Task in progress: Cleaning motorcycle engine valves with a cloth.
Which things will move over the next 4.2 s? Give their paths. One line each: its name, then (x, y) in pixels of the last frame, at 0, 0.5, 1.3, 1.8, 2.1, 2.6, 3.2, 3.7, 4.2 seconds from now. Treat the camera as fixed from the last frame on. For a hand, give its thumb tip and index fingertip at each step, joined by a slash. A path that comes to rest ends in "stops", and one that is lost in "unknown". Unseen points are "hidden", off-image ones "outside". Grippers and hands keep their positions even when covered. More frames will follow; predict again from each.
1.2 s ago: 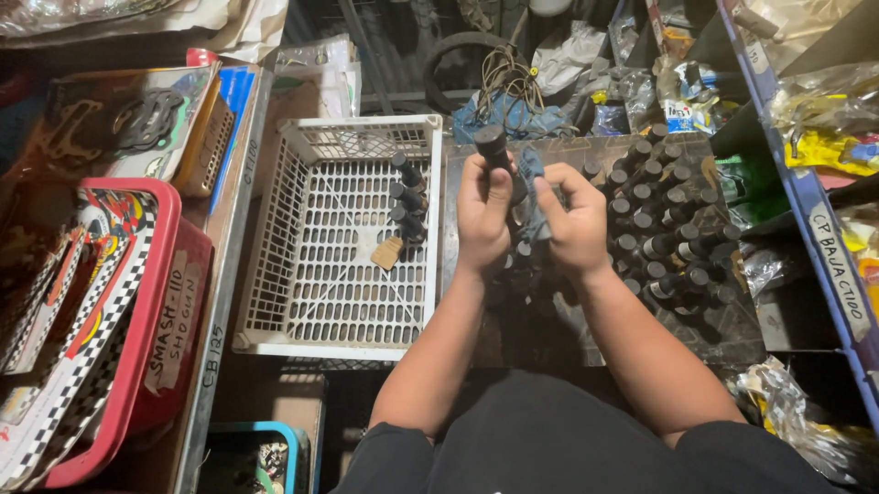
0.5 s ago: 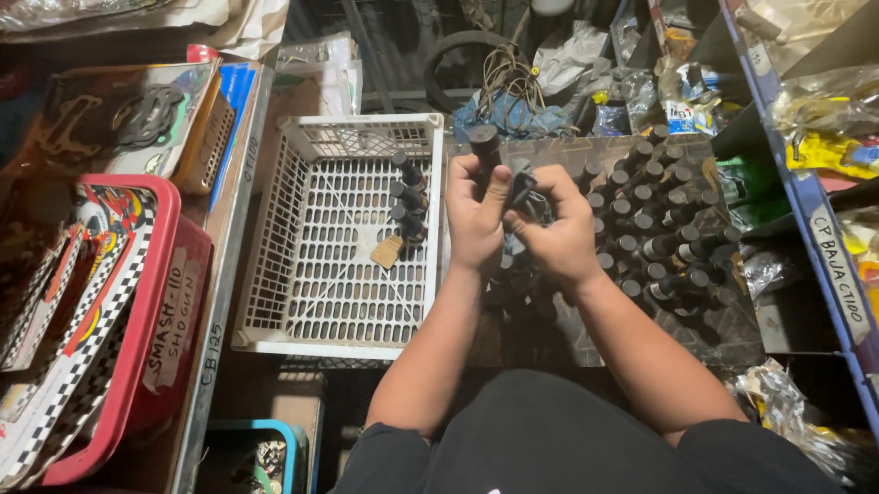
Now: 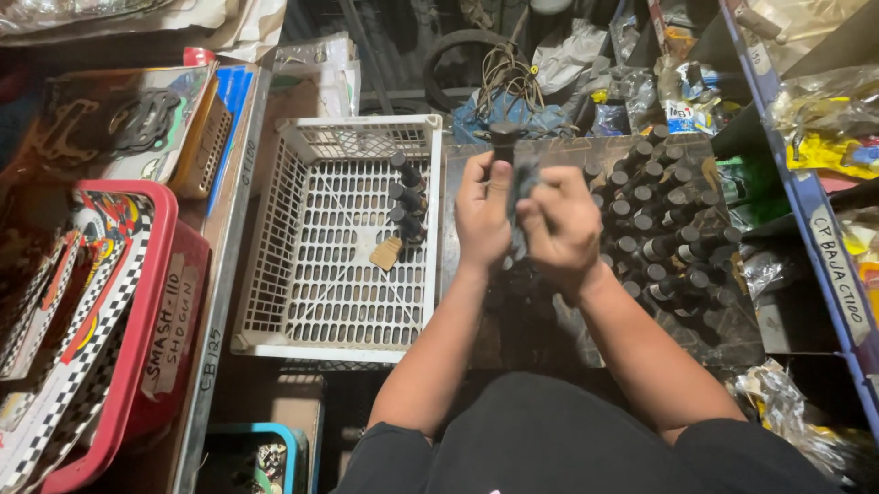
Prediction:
black cylindrical valve tube: (504, 150) (509, 161) (505, 165) (519, 160) (511, 166) (517, 160) (522, 166) (522, 169) (529, 183)
blue-grey cloth: (523, 192) (524, 205) (526, 203) (534, 209) (529, 218) (528, 217) (538, 212) (533, 225) (543, 244)
left hand: (498, 162)/(508, 159) (504, 172)/(522, 166) (504, 176)/(517, 172) (515, 174)/(519, 167) (511, 177)/(512, 173) (514, 173)/(516, 171) (534, 184)/(520, 180) (524, 183)/(531, 176) (527, 198)/(553, 188)
right hand: (516, 199)/(517, 207) (529, 192)/(521, 204) (525, 208)/(522, 200) (528, 200)/(526, 191) (523, 202)/(519, 195) (527, 200)/(523, 196) (535, 199)/(532, 199) (522, 201)/(516, 201) (511, 218)/(515, 212)

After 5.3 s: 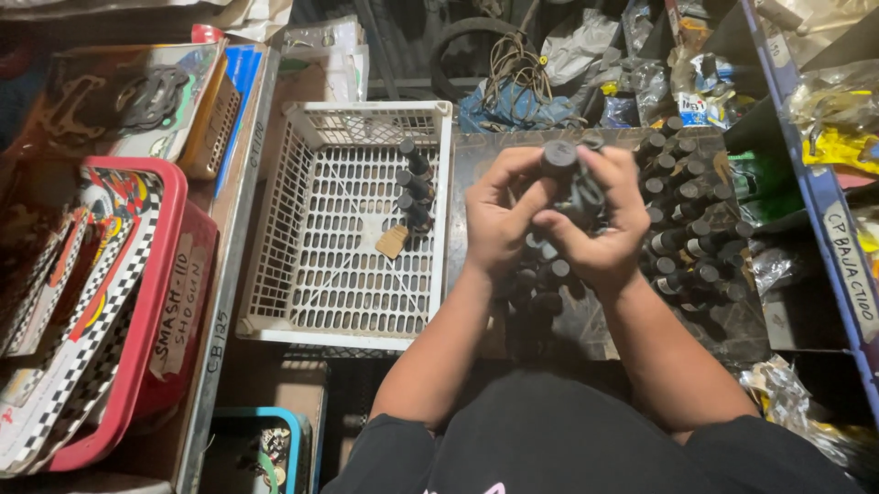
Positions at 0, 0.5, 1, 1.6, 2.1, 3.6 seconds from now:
black cylindrical valve tube: (555, 172) (538, 166) (515, 156) (534, 165) (525, 157) (532, 163)
blue-grey cloth: (577, 203) (562, 200) (535, 204) (564, 190) (545, 190) (550, 192)
left hand: (557, 181)/(553, 154) (540, 183)/(529, 158) (518, 170)/(510, 149) (529, 167)/(545, 157) (530, 163)/(535, 153) (528, 173)/(536, 144)
right hand: (530, 215)/(573, 150) (539, 201)/(545, 182) (519, 212)/(523, 201) (549, 174)/(556, 163) (527, 201)/(531, 194) (535, 197)/(537, 184)

